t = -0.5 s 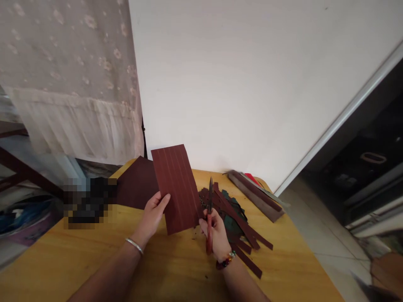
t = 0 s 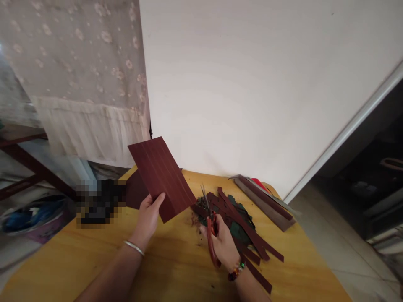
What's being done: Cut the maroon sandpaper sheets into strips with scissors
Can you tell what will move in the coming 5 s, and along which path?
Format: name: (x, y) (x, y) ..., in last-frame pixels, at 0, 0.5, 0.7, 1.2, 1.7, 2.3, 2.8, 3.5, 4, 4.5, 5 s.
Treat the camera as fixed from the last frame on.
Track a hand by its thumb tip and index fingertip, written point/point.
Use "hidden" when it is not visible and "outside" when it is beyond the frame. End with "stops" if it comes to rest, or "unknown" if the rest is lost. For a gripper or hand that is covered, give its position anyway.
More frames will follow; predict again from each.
red-handled scissors: (209, 225) (208, 233) (207, 235) (206, 233) (205, 233) stops
left hand: (167, 191)/(165, 189) (158, 189)/(156, 189) (162, 191)/(161, 189) stops
right hand: (202, 227)/(208, 226) (197, 236)/(205, 242) (194, 236)/(203, 245) (196, 235)/(203, 245) (196, 234)/(201, 249) (194, 236)/(203, 249) (193, 234)/(202, 249) stops

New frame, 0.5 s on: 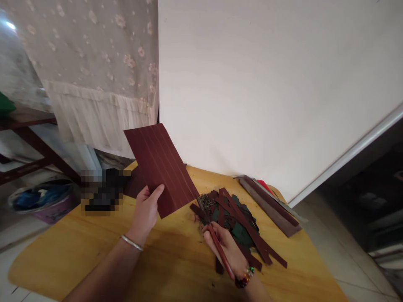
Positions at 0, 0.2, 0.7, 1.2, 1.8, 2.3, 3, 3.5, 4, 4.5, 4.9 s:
maroon sandpaper sheet with ruled lines: (161, 169) (164, 169) (166, 170) (166, 169) (166, 170) stops
right hand: (201, 234)/(208, 240) (198, 233)/(206, 243) (200, 233)/(206, 243) (200, 232)/(204, 247) stops

